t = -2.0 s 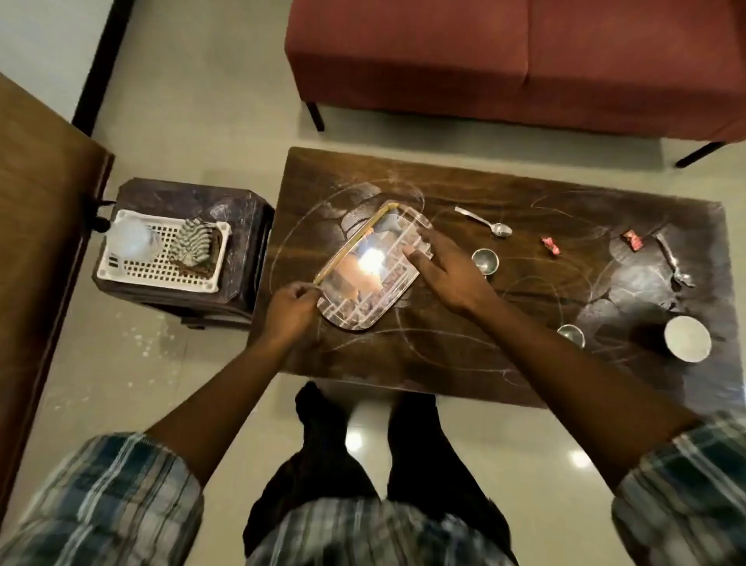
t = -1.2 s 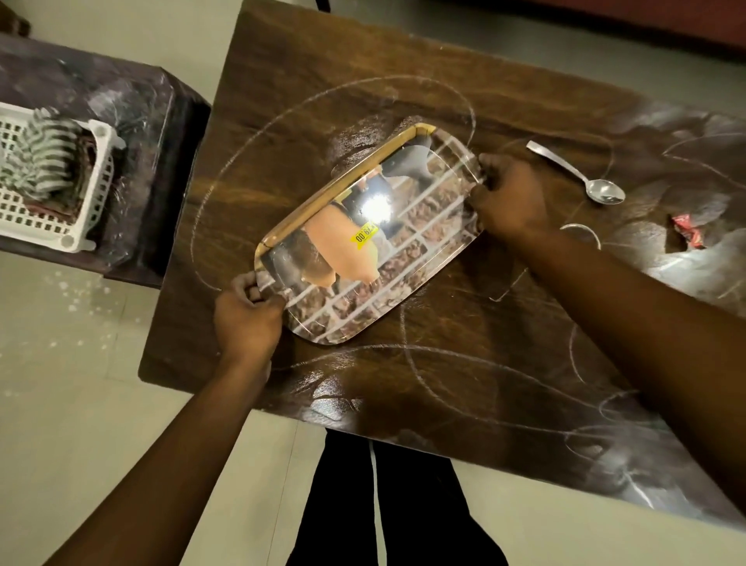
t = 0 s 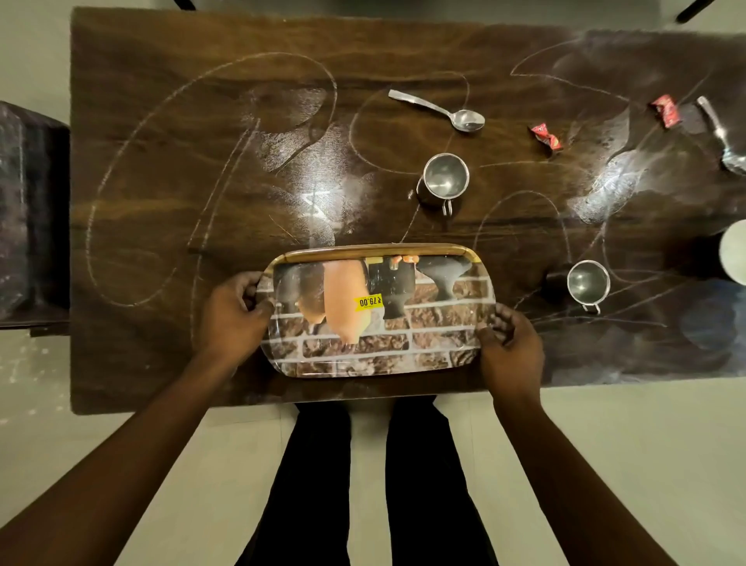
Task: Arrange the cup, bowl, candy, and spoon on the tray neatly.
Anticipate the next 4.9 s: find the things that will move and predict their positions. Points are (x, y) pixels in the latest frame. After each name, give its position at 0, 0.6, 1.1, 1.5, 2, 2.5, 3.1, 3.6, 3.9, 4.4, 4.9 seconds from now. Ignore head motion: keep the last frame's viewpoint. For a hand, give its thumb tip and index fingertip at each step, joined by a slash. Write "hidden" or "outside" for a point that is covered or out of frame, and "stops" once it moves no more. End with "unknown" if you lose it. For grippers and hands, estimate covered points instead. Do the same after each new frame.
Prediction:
small steel cup: (444, 179) (444, 179) (442, 179) (337, 251) (299, 282) stops
small steel cup: (587, 282) (587, 282) (587, 282) (587, 282) (587, 282) (587, 282) (591, 283) (560, 270) (432, 266) (360, 276) (358, 274)
left hand: (269, 304)/(271, 279) (384, 195)/(373, 177) (420, 184)/(417, 177) (308, 259)/(317, 255) (272, 285)/(285, 281) (283, 278)/(272, 262) (589, 288)/(558, 265) (546, 266)/(529, 247) (409, 272)/(402, 266) (347, 288)/(349, 287) (346, 286)/(349, 288)
right hand: (486, 329)/(491, 308) (486, 207)/(497, 187) (461, 178)/(443, 171) (356, 255)/(342, 248) (320, 279)/(314, 267) (366, 270)/(369, 249) (631, 273)/(625, 258) (581, 275)/(570, 258) (448, 271)/(442, 262) (378, 282)/(376, 277) (373, 277)/(372, 271)

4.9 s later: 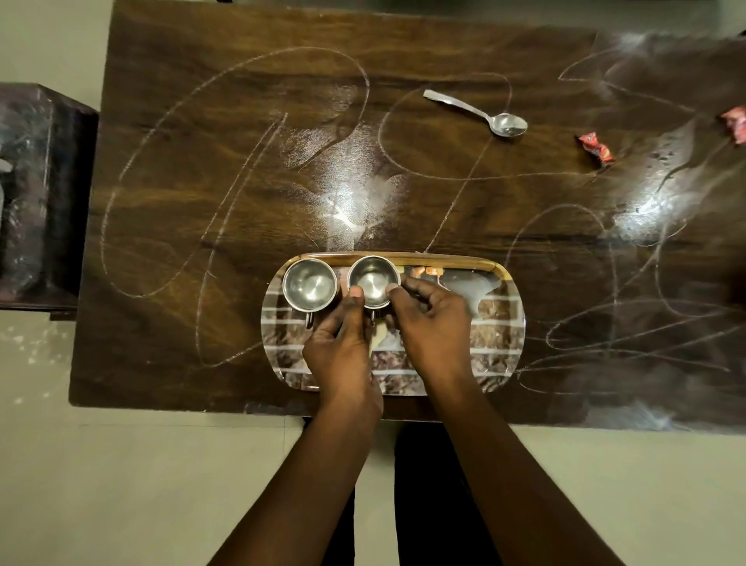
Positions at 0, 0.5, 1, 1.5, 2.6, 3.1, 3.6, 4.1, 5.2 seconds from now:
white bowl: outside outside outside outside (344, 376) (340, 358) stops
red wrapped candy: (596, 148) (596, 148) (596, 148) (596, 148) (596, 148) (596, 148) (596, 148) (596, 148) (560, 205)
left hand: (360, 294)/(364, 297) (484, 327)/(473, 305) outside outside (305, 385)/(299, 367) (302, 366)/(298, 350) (359, 326)/(348, 311) (590, 177)/(572, 175) (548, 225)/(544, 206)
right hand: (391, 287)/(391, 280) (563, 297)/(564, 286) outside outside (383, 364)/(380, 360) (378, 351)/(375, 348) (445, 317)/(445, 311) (670, 205)/(665, 203) (564, 200)/(560, 213)

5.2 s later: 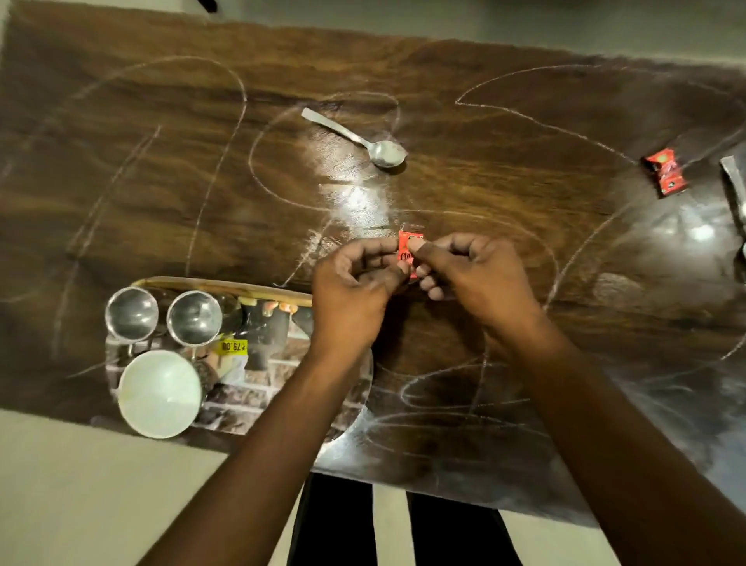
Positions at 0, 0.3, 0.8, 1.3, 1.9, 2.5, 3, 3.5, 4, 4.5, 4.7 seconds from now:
red wrapped candy: (409, 253) (304, 334) (279, 330) stops
red wrapped candy: (666, 172) (666, 172) (666, 172) (666, 172) (666, 172) (659, 169) (566, 219) (347, 340) (314, 334) stops
left hand: (395, 275)/(390, 253) (299, 357)/(291, 340) (276, 352)/(289, 361) (273, 347)/(284, 357) (383, 321)/(377, 328) (612, 216)/(615, 209) (569, 235)/(531, 198) (330, 362)/(336, 358) (315, 354)/(320, 372) (309, 359)/(302, 375) (306, 342)/(301, 362)
right hand: (411, 248)/(414, 261) (315, 319)/(315, 323) (289, 315)/(284, 327) (280, 313)/(276, 316) (495, 255)/(487, 259) (670, 177)/(688, 175) (581, 240)/(581, 232) (360, 325)/(350, 320) (318, 313)/(307, 304) (326, 252)/(332, 253) (391, 175)/(402, 180)

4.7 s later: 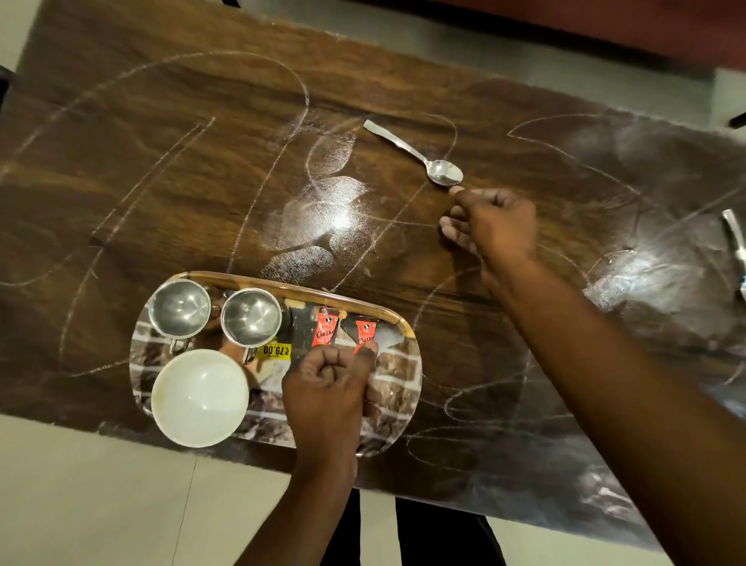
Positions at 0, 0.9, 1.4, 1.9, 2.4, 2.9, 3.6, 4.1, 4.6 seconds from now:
steel spoon: (416, 154) (369, 310) (338, 379) (334, 383) (335, 382) (335, 386) hidden hidden (337, 383)
steel spoon: (737, 245) (737, 245) (737, 245) (737, 245) (737, 245) (737, 245) (737, 245) (731, 263) (514, 305)
left hand: (367, 349)/(360, 368) (337, 343)/(350, 348) (324, 382)/(334, 388) (321, 381)/(331, 393) (323, 382)/(332, 391) (335, 377)/(335, 391) (677, 253)/(671, 243) (723, 254)/(726, 250) (526, 301)/(526, 308)
right hand: (456, 192)/(462, 198) (425, 333)/(427, 330) (389, 388)/(390, 390) (388, 390)/(387, 400) (391, 384)/(390, 396) (403, 375)/(403, 386) outside/(741, 328) outside (579, 345)/(575, 347)

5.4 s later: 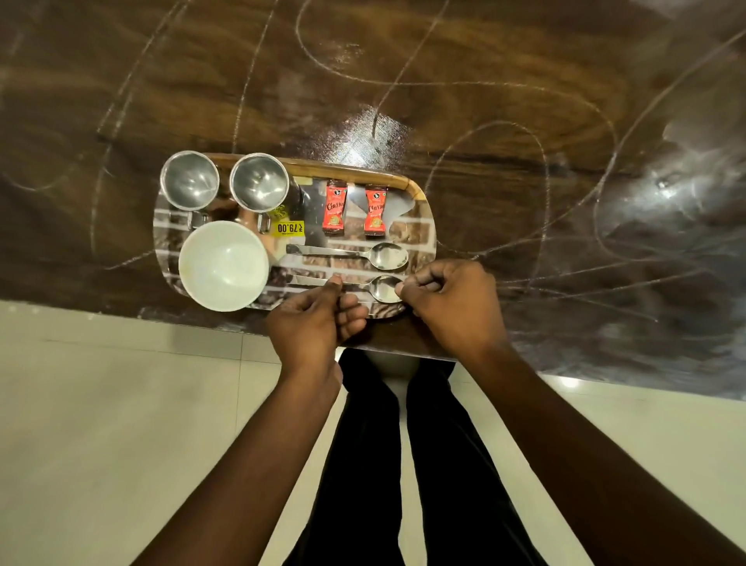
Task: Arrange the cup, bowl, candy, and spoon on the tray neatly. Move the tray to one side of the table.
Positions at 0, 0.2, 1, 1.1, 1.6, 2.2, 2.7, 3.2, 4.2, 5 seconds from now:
brick-patterned serving tray: (294, 236) (294, 236) (294, 236) (294, 236) (304, 237) (236, 226) outside outside (15, 58) (63, 86)
small steel cup: (190, 181) (190, 181) (190, 181) (190, 181) (190, 181) (79, 157) outside outside outside outside
small steel cup: (260, 182) (260, 182) (260, 182) (260, 182) (260, 182) (175, 145) hidden hidden outside outside
white bowl: (224, 266) (224, 266) (224, 266) (224, 266) (224, 266) (149, 274) outside outside (40, 120) (22, 114)
red wrapped candy: (335, 208) (335, 208) (335, 208) (335, 208) (335, 208) (271, 175) outside outside outside (32, 42)
red wrapped candy: (375, 211) (375, 211) (375, 211) (375, 211) (375, 211) (329, 168) outside hidden outside (36, 0)
steel spoon: (353, 253) (353, 253) (353, 253) (353, 253) (353, 253) (307, 234) outside outside outside (81, 22)
steel spoon: (352, 286) (352, 287) (356, 285) (356, 285) (356, 285) (321, 279) outside outside outside (113, 22)
left hand: (337, 279)/(344, 293) (338, 279)/(343, 293) (164, 294)/(167, 295) (125, 268)/(110, 254) (163, 231)/(163, 215) (31, 252)/(36, 234) outside unknown
right hand: (405, 286)/(409, 292) (404, 288)/(406, 293) (440, 250)/(444, 245) (441, 244)/(447, 233) (431, 250)/(421, 238) (416, 212)/(403, 196) unknown

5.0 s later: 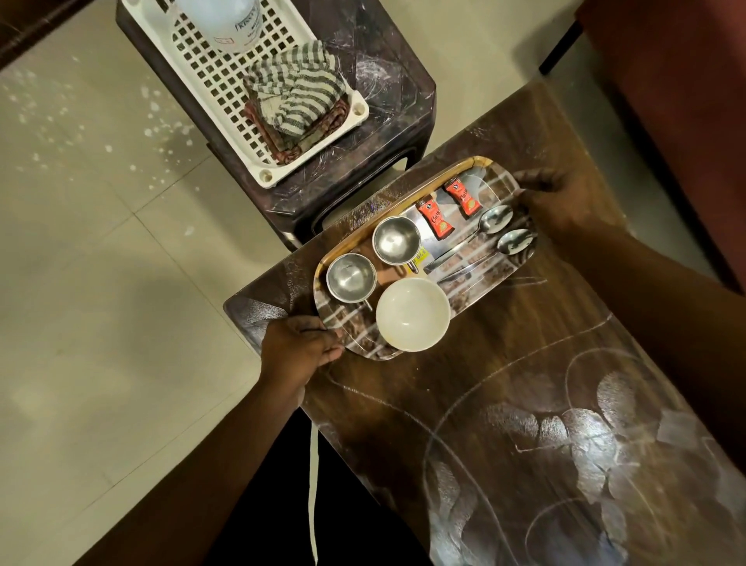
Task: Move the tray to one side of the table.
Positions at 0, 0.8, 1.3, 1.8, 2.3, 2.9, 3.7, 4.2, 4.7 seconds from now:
white spray bottle with black nozzle: (221, 16) (221, 16) (221, 16) (221, 16) (221, 16) outside (102, 0) outside outside
striped cloth: (296, 90) (296, 90) (296, 90) (296, 90) (294, 77) (275, 50) (245, 342) outside outside
left hand: (336, 337)/(334, 335) (291, 381)/(286, 350) outside outside outside outside unknown
right hand: (519, 199)/(513, 184) (382, 308)/(382, 278) (183, 296)/(179, 254) (181, 111)/(244, 100) (269, 75)/(333, 81) (270, 12)/(286, 37) (173, 419)/(271, 335) outside outside

